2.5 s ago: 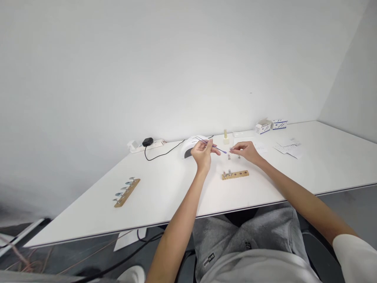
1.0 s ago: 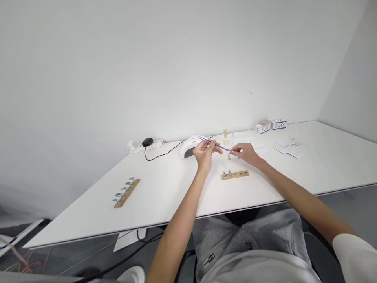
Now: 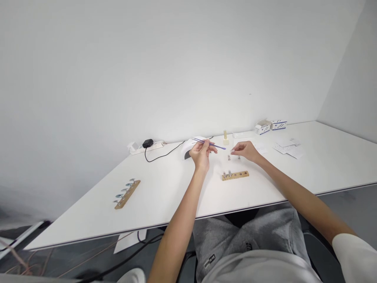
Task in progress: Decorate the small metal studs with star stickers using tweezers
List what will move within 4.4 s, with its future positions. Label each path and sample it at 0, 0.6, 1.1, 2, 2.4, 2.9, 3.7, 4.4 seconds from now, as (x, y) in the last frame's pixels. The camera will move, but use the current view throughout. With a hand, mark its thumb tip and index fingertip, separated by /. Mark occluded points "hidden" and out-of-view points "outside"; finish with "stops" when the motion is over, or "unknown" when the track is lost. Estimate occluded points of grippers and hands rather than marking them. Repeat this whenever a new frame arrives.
small metal stud with nail tip: (232, 152) (231, 152) (231, 153) (230, 154) (232, 150) (245, 151) (243, 155) (245, 155)
right hand: (231, 154)/(233, 152) (231, 154)/(230, 154) (230, 155)/(230, 156) (230, 156)/(229, 157) (233, 152)/(231, 152) (245, 153)/(245, 152) (245, 157)/(243, 154) (249, 160)/(248, 160)

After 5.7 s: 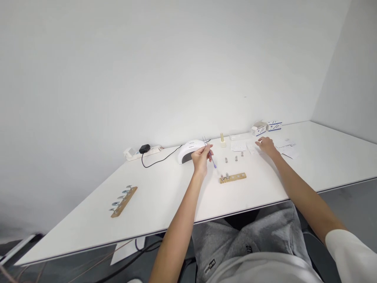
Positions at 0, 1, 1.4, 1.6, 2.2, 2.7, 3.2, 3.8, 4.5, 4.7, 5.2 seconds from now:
right hand: (256, 142)/(259, 142) (242, 146)/(249, 144) (242, 152)/(249, 141) (244, 147)/(247, 144) (240, 157)/(248, 162) (245, 161)/(248, 161) (248, 162)/(248, 162) (247, 155)/(245, 154) (243, 157)/(244, 156) (242, 160)/(243, 159) (243, 161)/(243, 160)

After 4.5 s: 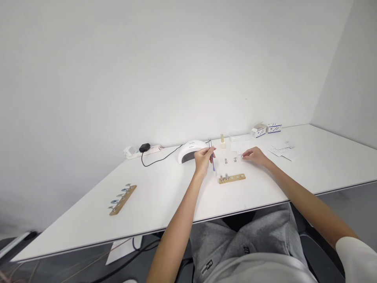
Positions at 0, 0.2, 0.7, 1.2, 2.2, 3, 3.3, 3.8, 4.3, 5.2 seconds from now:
purple tweezers: (212, 156) (212, 156) (212, 156) (212, 156) (212, 149) (222, 155) (222, 154) (219, 153) (221, 153) (221, 155)
white star sticker sheet: (240, 145) (240, 145) (240, 145) (240, 145) (238, 141) (225, 150) stops
left hand: (215, 146)/(216, 149) (215, 146)/(216, 149) (214, 146)/(216, 149) (214, 146)/(216, 149) (215, 146)/(217, 149) (224, 156)/(225, 157) (223, 155)/(224, 158) (220, 154)/(222, 154) (223, 155)/(223, 155) (224, 156)/(224, 158)
right hand: (243, 158)/(243, 157) (241, 161)/(242, 160) (243, 163)/(243, 161) (250, 148)/(251, 146) (241, 138)/(239, 141) (230, 148)/(228, 149) (229, 147)/(227, 149) (229, 147)/(229, 150) (227, 148)/(227, 151) (227, 147)/(231, 154)

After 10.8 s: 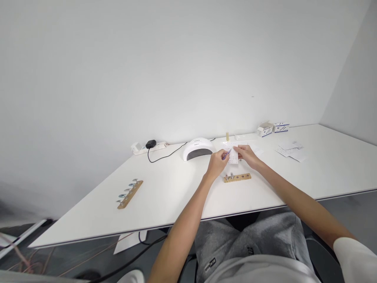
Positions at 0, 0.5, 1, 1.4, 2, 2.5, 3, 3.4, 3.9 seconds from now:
left hand: (228, 155)/(229, 157) (229, 155)/(228, 157) (228, 155)/(228, 157) (229, 155)/(229, 157) (225, 152)/(229, 147) (226, 154)/(230, 151) stops
right hand: (232, 146)/(234, 153) (232, 146)/(235, 153) (232, 147)/(235, 153) (232, 146)/(235, 153) (235, 148)/(238, 152) (235, 148)/(240, 153) stops

